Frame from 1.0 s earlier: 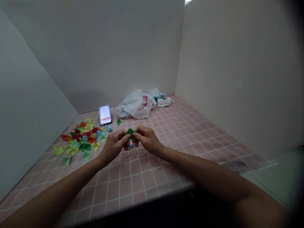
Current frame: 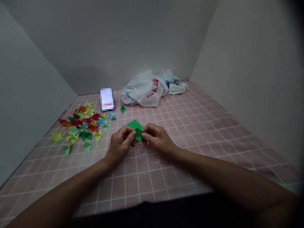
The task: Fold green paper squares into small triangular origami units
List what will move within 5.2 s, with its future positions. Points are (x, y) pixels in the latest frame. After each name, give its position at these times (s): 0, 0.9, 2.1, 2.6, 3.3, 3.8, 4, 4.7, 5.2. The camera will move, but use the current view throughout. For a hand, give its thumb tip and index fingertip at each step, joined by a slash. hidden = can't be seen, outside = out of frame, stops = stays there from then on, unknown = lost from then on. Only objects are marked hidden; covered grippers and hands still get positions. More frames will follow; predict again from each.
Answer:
left hand: (136, 132)/(134, 136) (136, 133)/(136, 136) (138, 134)/(136, 135) (137, 131)/(135, 135) (137, 132)/(135, 134) (137, 132)/(135, 135) (136, 132)/(135, 133) (136, 132)/(133, 128) (137, 132)/(133, 131)

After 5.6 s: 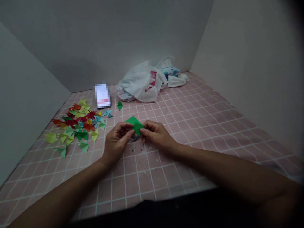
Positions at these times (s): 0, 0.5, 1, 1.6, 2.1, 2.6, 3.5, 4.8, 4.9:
right hand: (139, 130)/(142, 134) (139, 130)/(142, 134) (139, 130)/(142, 133) (141, 130)/(139, 127) (141, 130)/(140, 127) (140, 132)/(140, 129) stops

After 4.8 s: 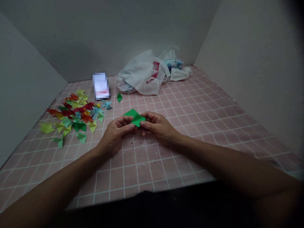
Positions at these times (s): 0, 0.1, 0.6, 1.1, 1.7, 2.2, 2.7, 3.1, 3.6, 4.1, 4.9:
right hand: (139, 124)/(137, 121) (139, 123)/(137, 121) (139, 121)/(138, 122) (138, 122)/(137, 122) (137, 130)/(136, 123) (139, 125)/(141, 127) (140, 124)/(141, 125) (141, 123)/(141, 124) (140, 124)/(141, 124) (141, 124)/(142, 125) (139, 126)/(141, 127)

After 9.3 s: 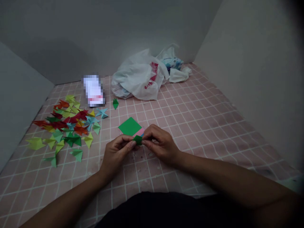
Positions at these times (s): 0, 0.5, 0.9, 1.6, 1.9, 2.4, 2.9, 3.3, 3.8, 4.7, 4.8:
green folded origami paper: (138, 140) (139, 142) (139, 145) (143, 152) (138, 142) (138, 139) (138, 142) (139, 149) (138, 140) stops
left hand: (136, 143)/(135, 141) (136, 144)/(136, 145) (138, 145)/(137, 147) (140, 149)/(138, 153) (136, 143)/(135, 146) (133, 141)/(133, 147) (136, 144)/(134, 149) (138, 144)/(137, 151) (139, 145)/(137, 151) (138, 145)/(136, 150) (140, 147)/(135, 153)
right hand: (142, 141)/(145, 144) (142, 142)/(147, 145) (140, 144)/(140, 144) (141, 144)/(148, 151) (140, 143)/(143, 148) (142, 137)/(141, 141) (143, 138)/(145, 147) (139, 146)/(145, 151) (141, 144)/(148, 148) (140, 143)/(144, 147) (142, 140)/(146, 145)

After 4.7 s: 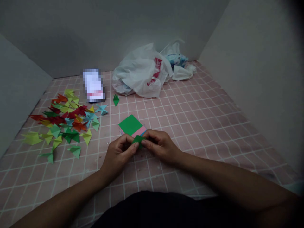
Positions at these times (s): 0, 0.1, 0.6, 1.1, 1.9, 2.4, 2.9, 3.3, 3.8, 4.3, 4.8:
left hand: (139, 144)/(137, 148) (140, 145)/(135, 151) (140, 144)/(137, 148) (134, 139)/(134, 150) (139, 142)/(136, 148) (139, 143)/(135, 147) (138, 141)/(137, 145) stops
right hand: (141, 142)/(145, 146) (143, 138)/(147, 144) (141, 145)/(149, 149) (142, 142)/(151, 147) (142, 141)/(149, 149) (139, 144)/(144, 145) (141, 139)/(146, 141) (140, 143)/(145, 143) (141, 141)/(147, 144) (142, 139)/(147, 143) (142, 137)/(147, 140)

